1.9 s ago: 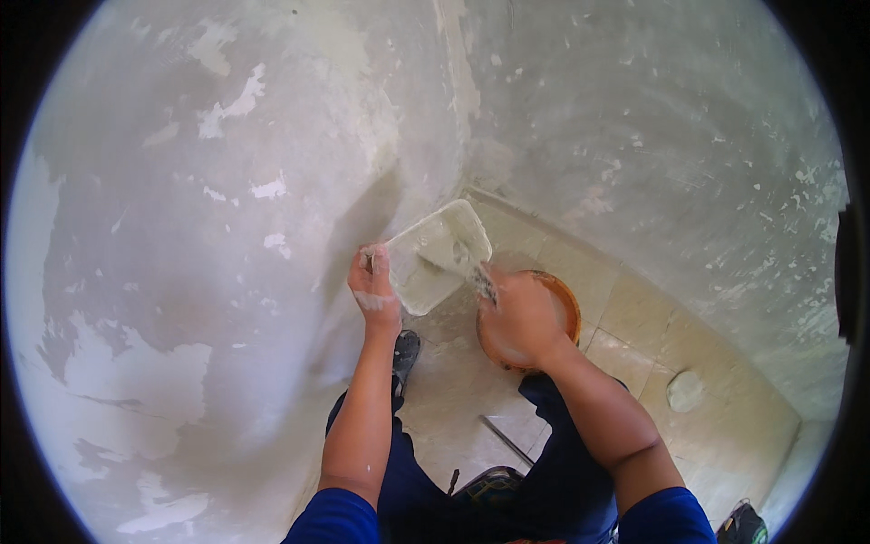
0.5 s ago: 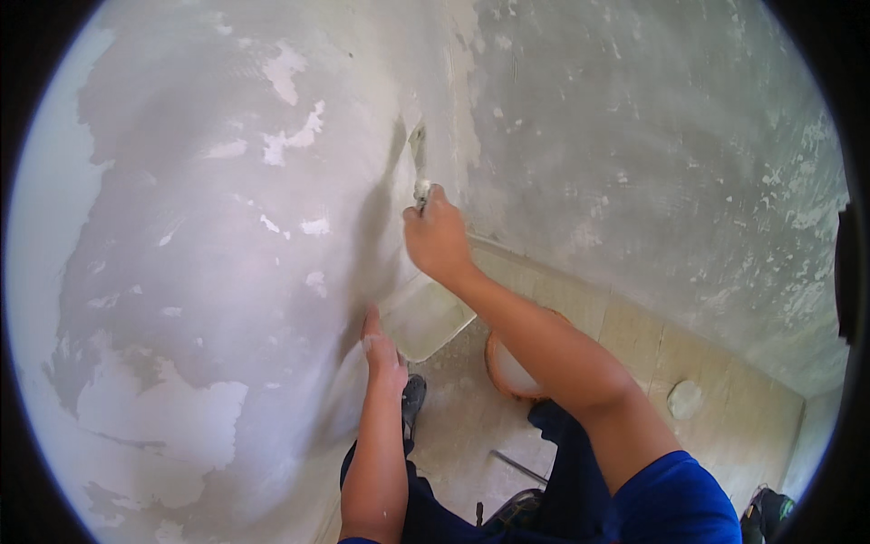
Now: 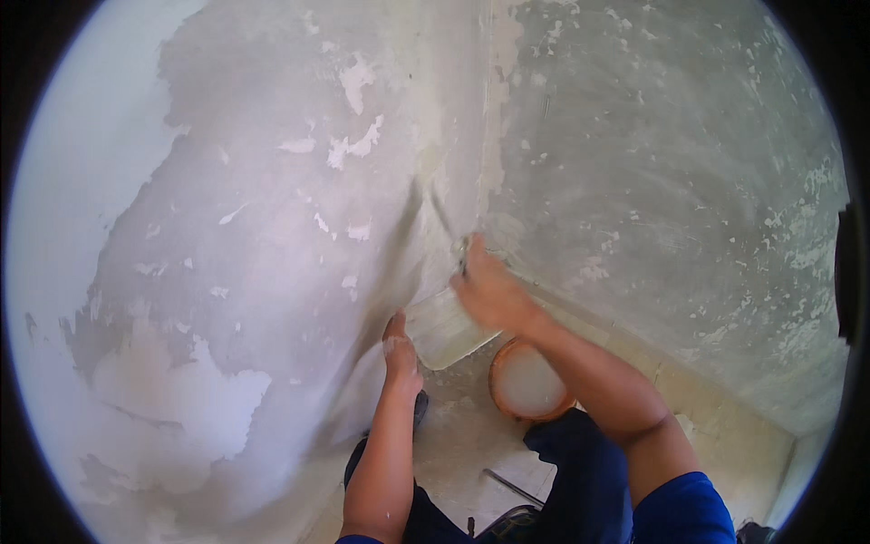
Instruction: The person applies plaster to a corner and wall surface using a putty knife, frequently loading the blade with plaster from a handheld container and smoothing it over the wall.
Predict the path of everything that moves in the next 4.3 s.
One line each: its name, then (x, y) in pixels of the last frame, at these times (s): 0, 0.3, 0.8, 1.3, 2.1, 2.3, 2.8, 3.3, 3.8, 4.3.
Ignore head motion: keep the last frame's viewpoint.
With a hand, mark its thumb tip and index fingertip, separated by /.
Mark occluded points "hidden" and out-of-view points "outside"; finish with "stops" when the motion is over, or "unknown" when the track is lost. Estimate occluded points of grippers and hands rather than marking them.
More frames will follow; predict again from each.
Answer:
white plastic plaster container: (447, 329) (449, 328) (446, 326) (423, 344) (437, 352) (461, 343) (448, 352) (431, 362) (442, 365) (446, 350)
putty knife: (455, 242) (458, 176) (450, 247) (412, 250) (424, 284) (468, 222) (444, 199) (425, 279) (389, 271) (471, 197)
left hand: (400, 311)/(409, 309) (396, 311)/(405, 312) (405, 301)/(419, 303) (393, 307)/(405, 308) (409, 318)/(423, 319) (410, 321)/(422, 324) (395, 328)/(414, 331) (396, 326)/(413, 327) (393, 339)/(408, 338) (392, 334)/(408, 335)
right hand: (459, 275)/(473, 242) (453, 214)/(468, 205) (461, 284)/(471, 265) (422, 300)/(433, 268) (442, 322)/(451, 275) (470, 257)/(481, 241) (437, 239)/(457, 213) (430, 316)/(444, 288) (379, 317)/(405, 291) (459, 224)/(472, 215)

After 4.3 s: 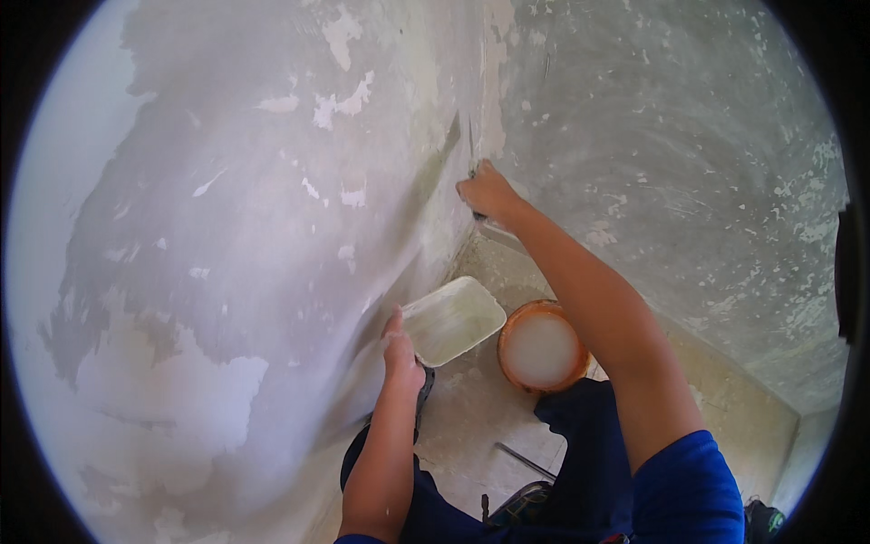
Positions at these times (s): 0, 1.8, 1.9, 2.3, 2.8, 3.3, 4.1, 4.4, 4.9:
white plastic plaster container: (453, 321) (431, 329) (434, 327) (449, 306) (461, 285) (465, 281) (448, 290) stops
putty knife: (473, 160) (430, 294) (433, 306) (505, 263) (537, 260) (542, 268) (518, 279) stops
left hand: (396, 307)/(413, 308) (396, 309)/(408, 310) (396, 308)/(409, 309) (387, 293)/(409, 292) (400, 273)/(415, 269) (405, 268)/(420, 266) (384, 275)/(404, 273) stops
right hand: (462, 189)/(474, 179) (451, 322)/(443, 290) (457, 333)/(445, 302) (504, 288)/(507, 292) (542, 279)/(549, 293) (551, 285)/(561, 295) (528, 295)/(527, 289) (532, 293)/(535, 296) (533, 296)/(535, 295)

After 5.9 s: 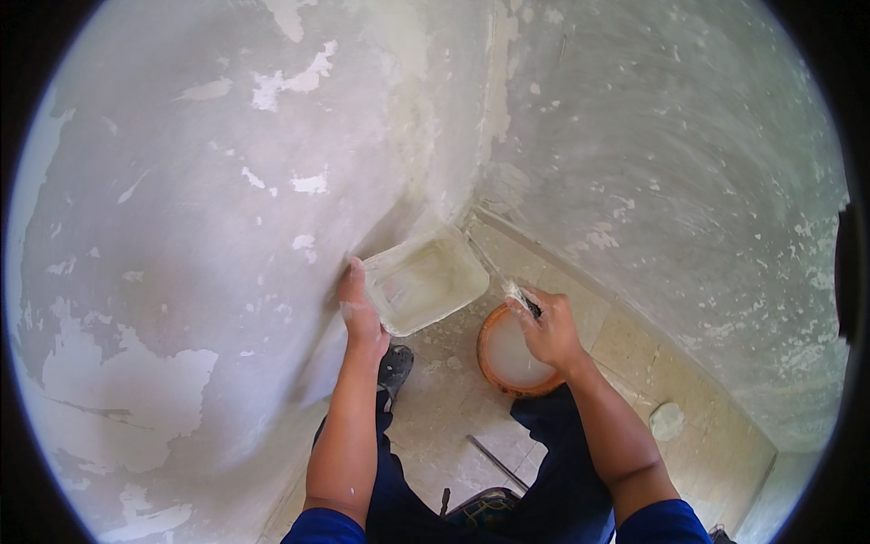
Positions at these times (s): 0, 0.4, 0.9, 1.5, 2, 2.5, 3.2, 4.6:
white plastic plaster container: (426, 280) (436, 274) (424, 267) (435, 285) (354, 380) (272, 519) outside (250, 509)
putty knife: (504, 282) (508, 300) (497, 289) (446, 328) (470, 422) (441, 533) (261, 246) (390, 253)
left hand: (353, 261)/(379, 258) (356, 260)/(386, 255) (379, 262)/(387, 252) (393, 274)/(397, 267) (272, 386)/(311, 357) (198, 543)/(215, 497) outside/(191, 524) (130, 483)/(189, 457)
right hand: (511, 302)/(512, 296) (501, 302)/(510, 302) (516, 317)/(516, 311) (462, 362)/(459, 331) (509, 443)/(468, 429) outside/(439, 530) (276, 306)/(293, 284) (426, 303)/(451, 279)

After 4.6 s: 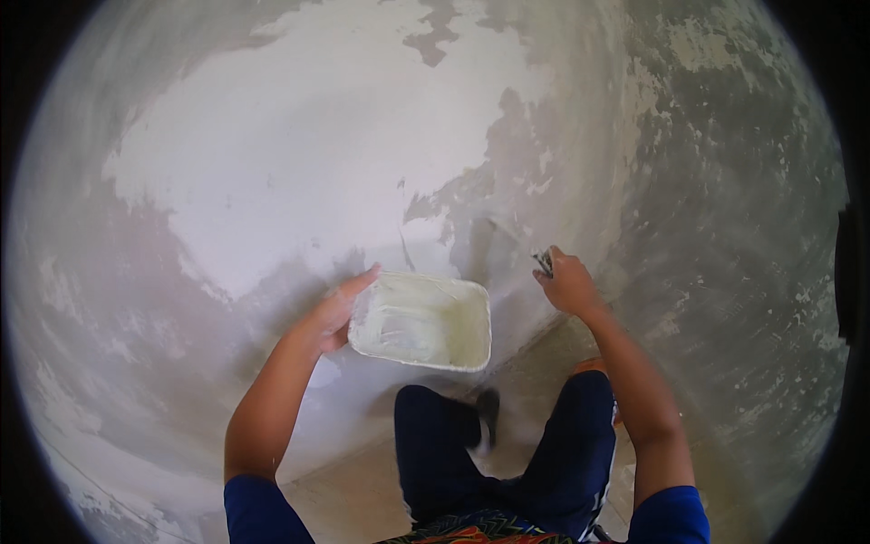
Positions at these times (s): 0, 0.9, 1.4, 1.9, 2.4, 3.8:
white plastic plaster container: (420, 321) (429, 313) (369, 345) (362, 370) (392, 416) (419, 408)
putty knife: (530, 250) (501, 298) (514, 249) (518, 292) (467, 390) (478, 391)
left hand: (375, 267)/(401, 287) (409, 240)/(421, 269) (305, 327)/(341, 322) (309, 394)/(326, 378) (348, 424)/(352, 415) (375, 414)/(379, 407)
right hand: (538, 276)/(551, 270) (507, 323)/(519, 309) (518, 255)/(518, 280) (525, 301)/(533, 317) (474, 393)/(472, 378) (487, 388)/(502, 401)

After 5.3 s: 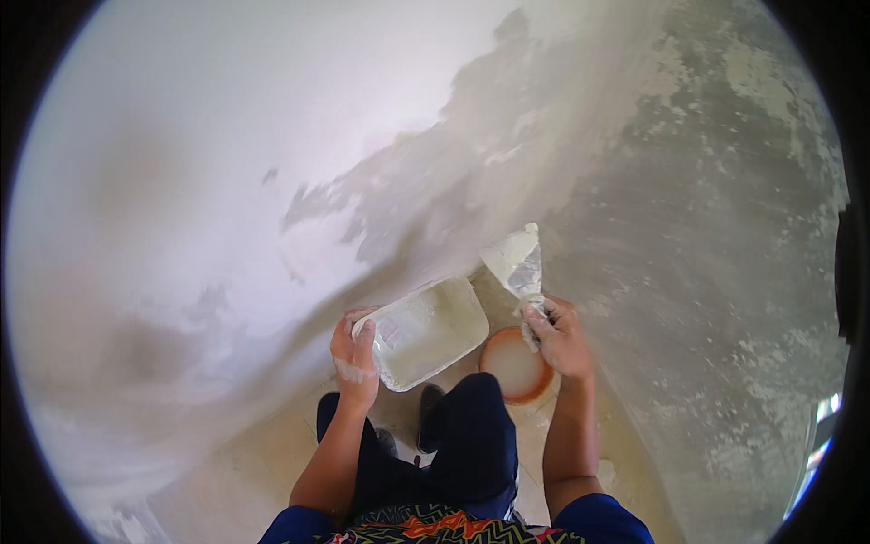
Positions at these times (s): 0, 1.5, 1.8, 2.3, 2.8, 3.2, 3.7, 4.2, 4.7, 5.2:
white plastic plaster container: (424, 332) (79, 375) (109, 426) (170, 531) outside hidden hidden hidden hidden hidden
putty knife: (527, 286) (313, 362) (301, 360) (299, 408) (197, 433) (132, 495) hidden (55, 399) (57, 432) (43, 385)
right hand: (526, 308)/(520, 318) (329, 507)/(373, 455) (344, 483)/(365, 416) (347, 474)/(347, 432) (256, 478)/(318, 473) (146, 508)/(186, 528) unknown

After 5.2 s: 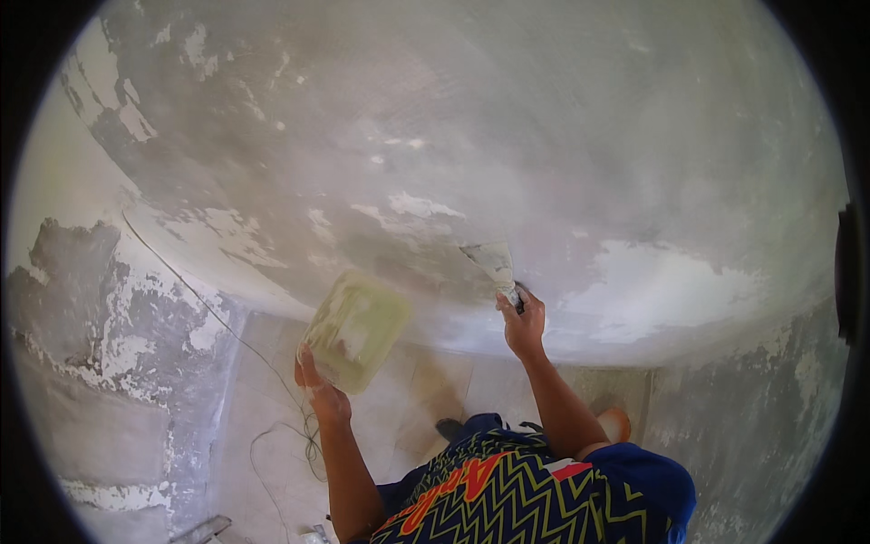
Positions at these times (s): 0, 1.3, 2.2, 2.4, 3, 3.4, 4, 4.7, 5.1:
white plastic plaster container: (356, 330) (354, 343) (375, 360) (371, 359) (302, 376) (309, 391) (265, 375) (260, 374) (247, 381)
putty knife: (504, 279) (469, 267) (485, 281) (464, 305) (338, 356) (324, 392) (264, 399) (265, 381) (255, 399)
left hand: (305, 348)/(316, 335) (305, 365)/(315, 352) (319, 376)/(332, 366) (319, 380)/(323, 370) (270, 390)/(278, 386) (283, 385)/(291, 386) (237, 377)/(244, 372) (233, 375)/(243, 371) (219, 380)/(228, 376)
right hand: (498, 296)/(500, 295) (463, 299)/(467, 304) (484, 304)/(485, 315) (468, 326)/(470, 336) (344, 372)/(351, 364) (332, 409)/(334, 390) (274, 410)/(278, 399) (270, 397)/(271, 383) (263, 414)/(273, 408)

